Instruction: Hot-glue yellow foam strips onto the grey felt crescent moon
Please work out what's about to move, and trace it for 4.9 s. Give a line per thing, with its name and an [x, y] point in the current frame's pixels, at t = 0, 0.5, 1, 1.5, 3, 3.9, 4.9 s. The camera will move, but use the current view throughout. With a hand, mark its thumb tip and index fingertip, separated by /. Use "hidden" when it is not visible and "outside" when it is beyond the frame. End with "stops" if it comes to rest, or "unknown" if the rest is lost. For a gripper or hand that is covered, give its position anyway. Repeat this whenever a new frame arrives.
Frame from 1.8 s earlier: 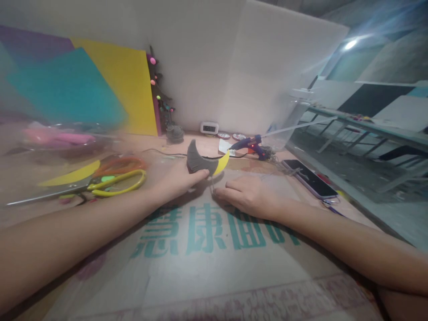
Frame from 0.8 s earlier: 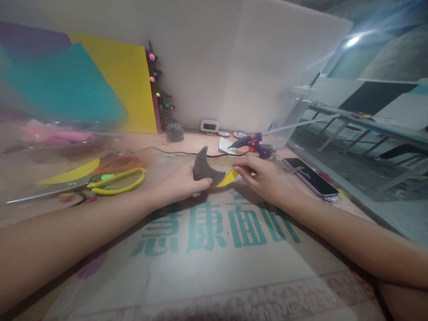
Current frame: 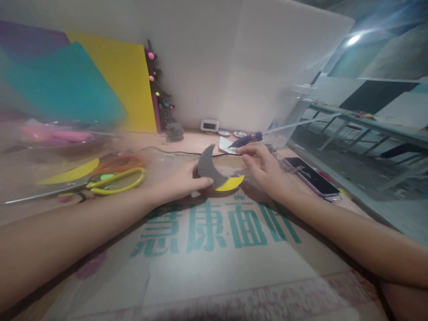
grey felt crescent with yellow foam strip: [214, 175] [214, 165] [217, 161] [217, 161] [213, 168] stops
left hand: [212, 182]/[215, 174] [214, 170]/[211, 156] [213, 180]/[216, 170] [211, 179]/[216, 171] [219, 177]/[216, 183] [216, 170]/[213, 181] [215, 170]/[215, 177]
right hand: [245, 156]/[240, 155] [233, 170]/[234, 177] [231, 173]/[234, 181] [232, 173]/[234, 181] [231, 174]/[231, 179] [229, 176]/[232, 182] [233, 170]/[233, 178]

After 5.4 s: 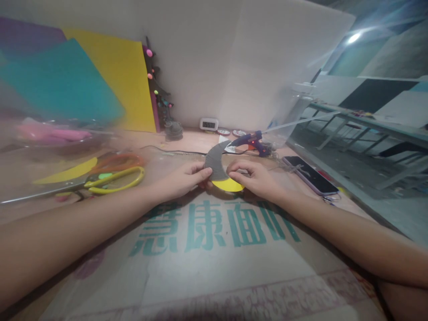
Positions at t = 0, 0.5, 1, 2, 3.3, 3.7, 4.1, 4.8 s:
left hand: [215, 171]/[215, 178] [213, 166]/[212, 175] [216, 171]/[214, 180] [218, 180]/[218, 180] [207, 166]/[208, 162] [207, 167]/[205, 164] [204, 167]/[203, 164] [201, 160]/[205, 160]
right hand: [229, 174]/[228, 177] [230, 171]/[231, 176] [229, 174]/[230, 181] [232, 170]/[232, 178] stops

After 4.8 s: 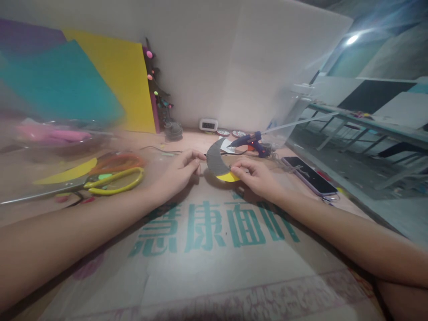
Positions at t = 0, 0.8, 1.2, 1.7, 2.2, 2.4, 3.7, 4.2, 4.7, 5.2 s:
left hand: [201, 161]/[205, 160] [212, 181]/[216, 164] [211, 180]/[211, 171] [211, 179]/[212, 171] [211, 178]/[213, 173] [210, 178]/[213, 172] [214, 178]/[213, 174] [212, 176]/[213, 174] [211, 175]/[214, 173] [208, 167]/[209, 159]

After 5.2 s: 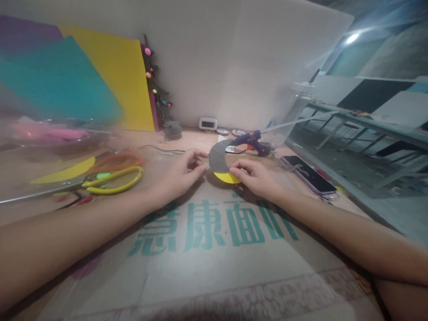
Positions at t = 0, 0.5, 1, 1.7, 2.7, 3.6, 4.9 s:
grey felt crescent with yellow foam strip: [218, 163] [218, 163] [215, 166] [216, 165] [215, 160] [207, 155] [206, 158]
blue hot glue gun: [249, 137] [249, 137] [249, 137] [249, 137] [249, 137] [249, 137] [261, 127]
left hand: [207, 166]/[208, 157] [208, 168]/[208, 161] [213, 169]/[207, 180] [211, 167]/[207, 180] [210, 166]/[208, 174] [206, 158]/[204, 165] [208, 160]/[203, 176]
right hand: [230, 169]/[232, 177] [230, 169]/[232, 177] [229, 173]/[229, 178] [228, 173]/[227, 179] [226, 178]/[229, 179] [233, 168]/[232, 166] [255, 141]/[256, 143]

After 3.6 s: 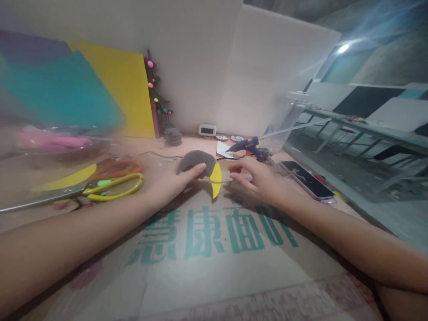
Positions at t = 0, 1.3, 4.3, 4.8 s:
grey felt crescent with yellow foam strip: [206, 161] [205, 164] [197, 157] [198, 157]
blue hot glue gun: [247, 144] [259, 134] [237, 177] [236, 178]
left hand: [205, 165]/[204, 172] [207, 166]/[202, 182] [199, 161]/[196, 174] [199, 162]/[196, 173]
right hand: [232, 174]/[231, 172] [253, 147]/[254, 148] [230, 181]/[235, 179] [227, 184]/[236, 185]

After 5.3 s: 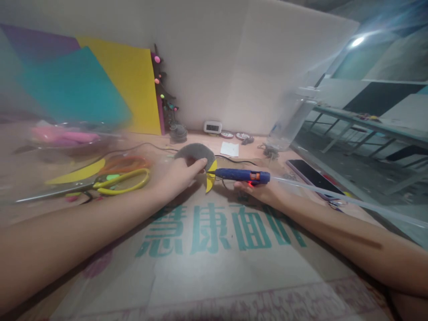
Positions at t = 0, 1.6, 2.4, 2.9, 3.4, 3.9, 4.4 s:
blue hot glue gun: [243, 176] hidden [248, 167] [247, 165] [248, 163] [248, 161] [258, 144]

